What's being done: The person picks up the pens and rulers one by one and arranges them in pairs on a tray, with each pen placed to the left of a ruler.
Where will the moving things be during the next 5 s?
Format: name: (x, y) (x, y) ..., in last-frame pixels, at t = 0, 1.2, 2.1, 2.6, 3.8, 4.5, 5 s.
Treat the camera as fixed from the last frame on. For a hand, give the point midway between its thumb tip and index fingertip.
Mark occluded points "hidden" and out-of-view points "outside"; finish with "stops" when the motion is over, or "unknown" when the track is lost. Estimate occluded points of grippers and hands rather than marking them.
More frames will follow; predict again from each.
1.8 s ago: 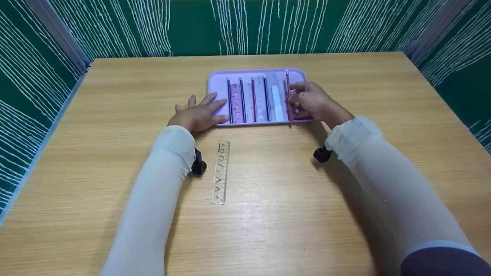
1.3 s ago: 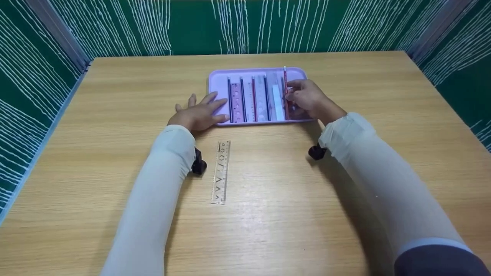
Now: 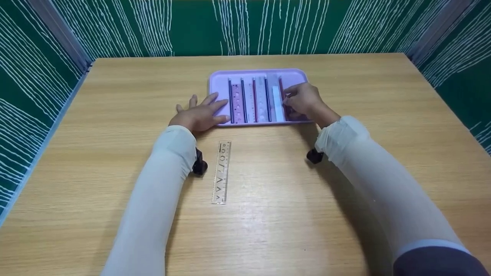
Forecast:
right hand: (295, 96) (294, 89) (264, 123) (247, 134) (234, 151) (238, 155) (240, 148)

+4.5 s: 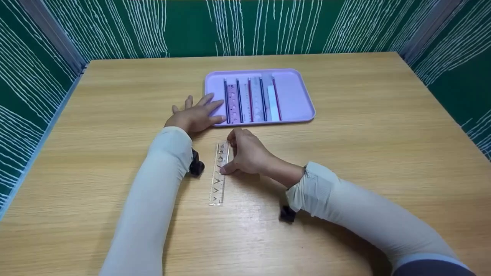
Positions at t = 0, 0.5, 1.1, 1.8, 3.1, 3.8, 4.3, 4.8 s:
clear ruler with black shapes: (219, 173) (222, 167) (228, 161) (239, 150) (273, 113) (290, 97) stops
right hand: (234, 155) (236, 147) (241, 139) (250, 139) (286, 109) (302, 89) (302, 87) (299, 92)

